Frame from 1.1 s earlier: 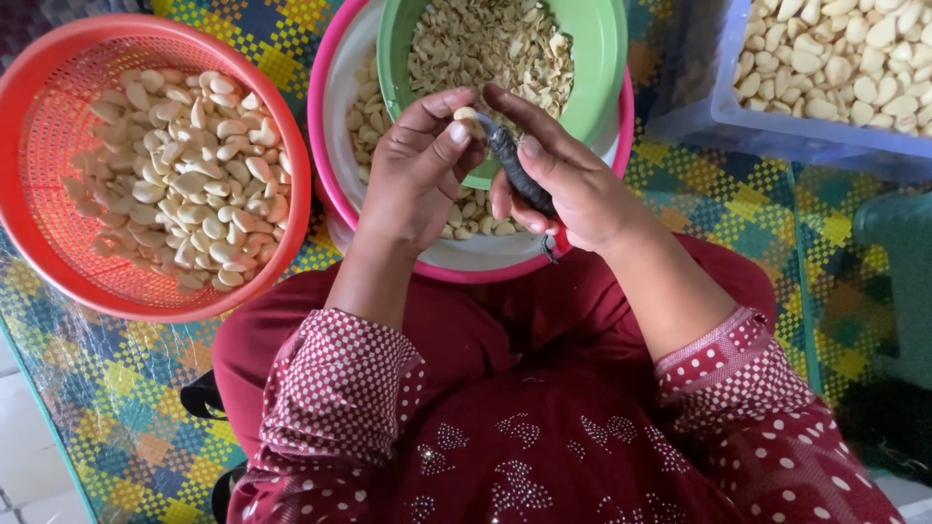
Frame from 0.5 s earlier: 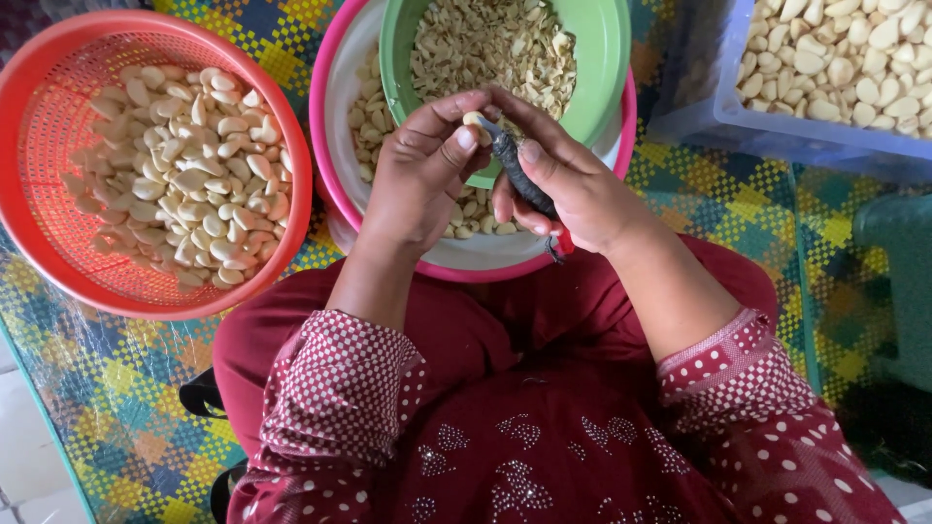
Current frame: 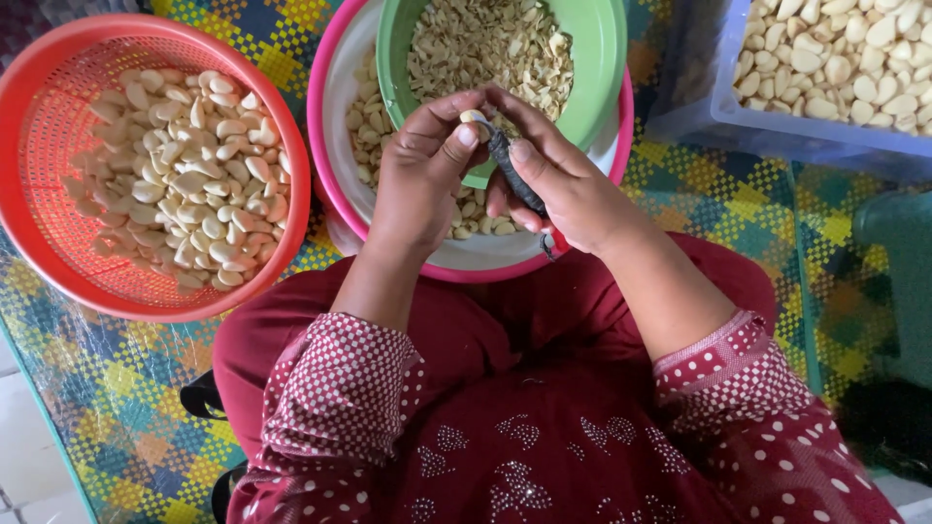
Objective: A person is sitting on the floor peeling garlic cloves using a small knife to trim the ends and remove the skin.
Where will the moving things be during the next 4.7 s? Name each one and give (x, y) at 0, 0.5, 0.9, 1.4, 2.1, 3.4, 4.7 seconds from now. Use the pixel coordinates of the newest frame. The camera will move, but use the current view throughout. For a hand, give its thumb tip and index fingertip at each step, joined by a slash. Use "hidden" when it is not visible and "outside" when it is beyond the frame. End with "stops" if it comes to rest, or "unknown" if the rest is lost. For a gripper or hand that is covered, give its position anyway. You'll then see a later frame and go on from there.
small knife with black wrapped handle: (515, 172) (513, 170) (506, 172) (503, 174) (514, 156) (499, 153) (514, 137)
left hand: (472, 132)/(477, 103) (476, 136)/(466, 94) (468, 131)/(460, 91) (463, 133)/(456, 92) (464, 131)/(459, 95) (469, 134)/(459, 97) (478, 116)/(475, 87)
right hand: (516, 145)/(487, 91) (516, 146)/(497, 85) (512, 152)/(499, 86) (514, 156)/(497, 95) (525, 155)/(529, 80) (508, 171)/(525, 93) (519, 154)/(536, 76)

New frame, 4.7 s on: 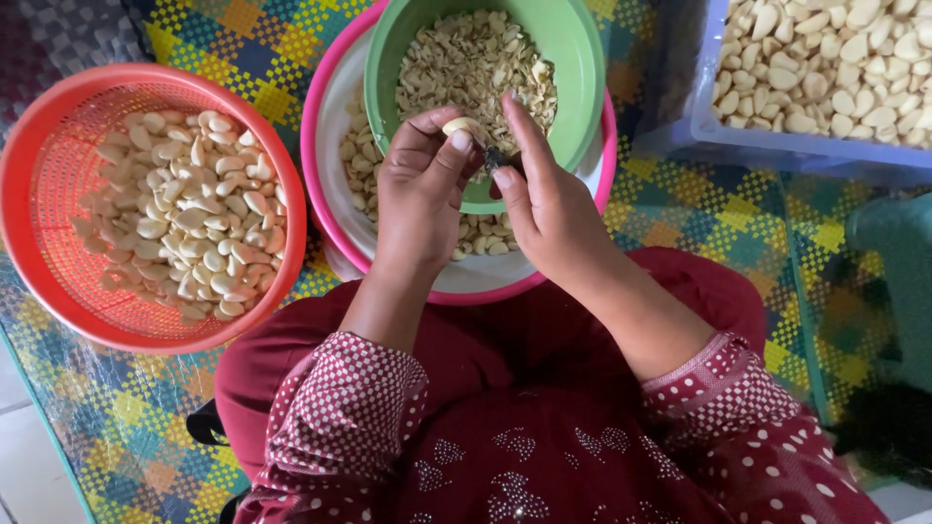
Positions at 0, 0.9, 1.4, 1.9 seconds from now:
small knife with black wrapped handle: (495, 159) (507, 152) (523, 141) (514, 142)
left hand: (460, 140)/(456, 114) (469, 136)/(463, 108) (454, 140)/(448, 111) (476, 141)/(478, 113)
right hand: (501, 174)/(512, 101) (512, 170)/(527, 95) (530, 159)/(548, 85) (519, 160)/(538, 87)

